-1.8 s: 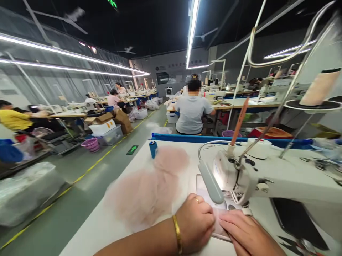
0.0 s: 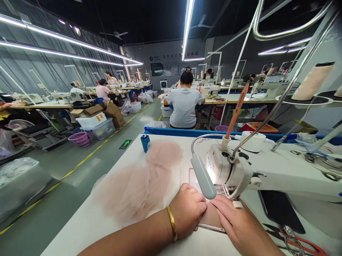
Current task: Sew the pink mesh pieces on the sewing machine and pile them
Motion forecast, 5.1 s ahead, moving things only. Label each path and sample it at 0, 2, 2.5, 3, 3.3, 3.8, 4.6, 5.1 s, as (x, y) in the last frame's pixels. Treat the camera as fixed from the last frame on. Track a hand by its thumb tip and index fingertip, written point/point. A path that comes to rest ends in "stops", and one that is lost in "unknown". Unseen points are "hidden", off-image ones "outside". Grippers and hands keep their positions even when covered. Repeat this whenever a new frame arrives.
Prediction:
sheer pink mesh piece: (207, 200) (162, 153) (165, 153) stops
sheer pink mesh piece: hidden hidden (139, 200) (188, 220) (203, 231) (197, 217) (211, 232) (214, 230)
left hand: (203, 209)/(202, 211) (151, 146)/(147, 145) (134, 197)/(134, 198) (195, 234)/(197, 234) (190, 223)/(198, 223) (183, 214)/(181, 216) (202, 212)/(196, 210) (202, 218)/(200, 216)

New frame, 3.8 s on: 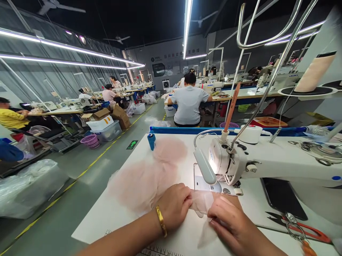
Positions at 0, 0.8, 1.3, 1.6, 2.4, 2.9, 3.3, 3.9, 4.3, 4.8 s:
sheer pink mesh piece: (202, 205) (215, 218) (218, 217) (215, 214) (215, 213) (217, 215) (217, 217) (217, 218) (218, 218) (215, 215)
left hand: (189, 202)/(187, 204) (207, 201)/(200, 199) (206, 206)/(204, 204) (208, 206)/(207, 194) (213, 202)/(210, 206) (218, 205)/(217, 206) (216, 209)/(212, 204) (218, 210)/(212, 207) (218, 209)/(216, 207) (212, 202)/(211, 194)
right hand: (212, 218)/(213, 224) (235, 229)/(233, 234) (223, 207)/(218, 198) (220, 205)/(222, 212) (220, 205)/(216, 204) (221, 202)/(221, 210) (222, 204)/(223, 214) (222, 204)/(223, 214) (222, 204)/(224, 214) (218, 197)/(220, 205)

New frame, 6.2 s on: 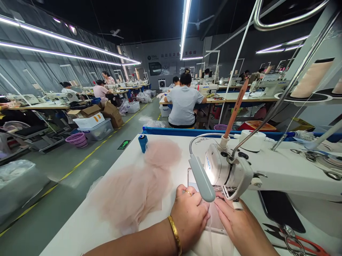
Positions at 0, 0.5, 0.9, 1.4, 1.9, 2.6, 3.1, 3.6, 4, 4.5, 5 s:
sheer pink mesh piece: (213, 217) (212, 219) (211, 207) (211, 205) (211, 203) (213, 217) (211, 214) (208, 205) (209, 205) (209, 213) (209, 211)
left hand: (209, 211)/(208, 208) (202, 229)/(205, 223) (205, 209)/(208, 205) (212, 205)/(207, 211) (209, 201)/(211, 208) (204, 230)/(205, 230) (204, 214)/(202, 214) (202, 202)/(207, 207) (201, 209)/(207, 212) (203, 213)/(197, 214) (203, 217)/(202, 220)
right hand: (220, 206)/(210, 195) (222, 238)/(217, 230) (224, 206)/(219, 207) (224, 203)/(219, 207) (225, 202)/(218, 203) (219, 232)/(220, 241) (221, 219)/(213, 218) (220, 210)/(212, 207) (220, 212)/(214, 216) (221, 220)/(214, 219) (222, 220)/(212, 215)

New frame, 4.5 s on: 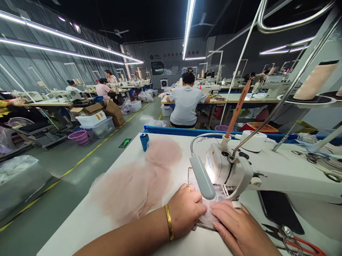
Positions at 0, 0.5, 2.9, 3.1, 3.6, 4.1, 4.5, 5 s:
sheer pink mesh piece: (208, 211) (208, 210) (209, 214) (212, 216) (212, 213) (212, 214) (211, 213) (213, 201)
left hand: (203, 211)/(196, 212) (202, 216)/(202, 218) (214, 242)/(198, 221) (212, 239)/(203, 220) (213, 236)/(203, 220) (214, 234)/(204, 219) (210, 223)/(202, 212) (213, 226)/(211, 203)
right hand: (220, 219)/(213, 217) (221, 219)/(211, 213) (227, 220)/(211, 213) (228, 220)/(212, 215) (229, 221)/(216, 218) (230, 218)/(214, 213) (224, 221)/(212, 210) (223, 206)/(218, 205)

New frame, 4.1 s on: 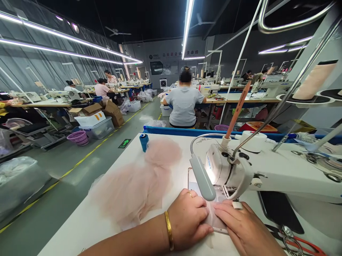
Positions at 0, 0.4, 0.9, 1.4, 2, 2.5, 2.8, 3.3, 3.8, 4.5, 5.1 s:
sheer pink mesh piece: (212, 215) (211, 214) (213, 201) (213, 212) (211, 209) (210, 209) (209, 207) (208, 200) (199, 192) (202, 205) (204, 221)
left hand: (214, 234)/(204, 219) (210, 223)/(202, 213) (213, 227)/(211, 204) (207, 223)/(204, 224) (205, 213)/(201, 216) (203, 216)/(203, 220) (203, 214)/(201, 218) (202, 202)/(201, 205) (202, 208)/(194, 201) unknown
right hand: (230, 218)/(214, 213) (224, 222)/(212, 210) (223, 207)/(218, 205) (218, 225)/(220, 234) (220, 219)/(212, 214) (225, 221)/(213, 216) (224, 218)/(212, 213) (217, 208)/(209, 195) (219, 209)/(209, 196) unknown

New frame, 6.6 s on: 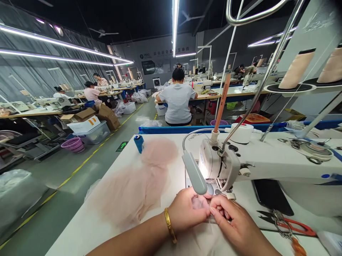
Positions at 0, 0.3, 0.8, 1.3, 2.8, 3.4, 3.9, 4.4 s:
sheer pink mesh piece: (206, 212) (205, 213) (206, 215) (209, 220) (207, 210) (204, 197) (204, 207) (205, 205)
left hand: (211, 215)/(209, 199) (209, 216)/(210, 209) (209, 216)/(202, 213) (204, 201)/(207, 204) (209, 211)/(202, 201) (197, 201)/(202, 197) (200, 208)/(203, 208) (201, 207)/(197, 211)
right hand: (212, 207)/(215, 218) (212, 209)/(213, 218) (213, 209)/(216, 220) (210, 202)/(212, 207) (218, 204)/(206, 193) (213, 202)/(209, 199) (213, 209)/(208, 214) (218, 207)/(208, 207)

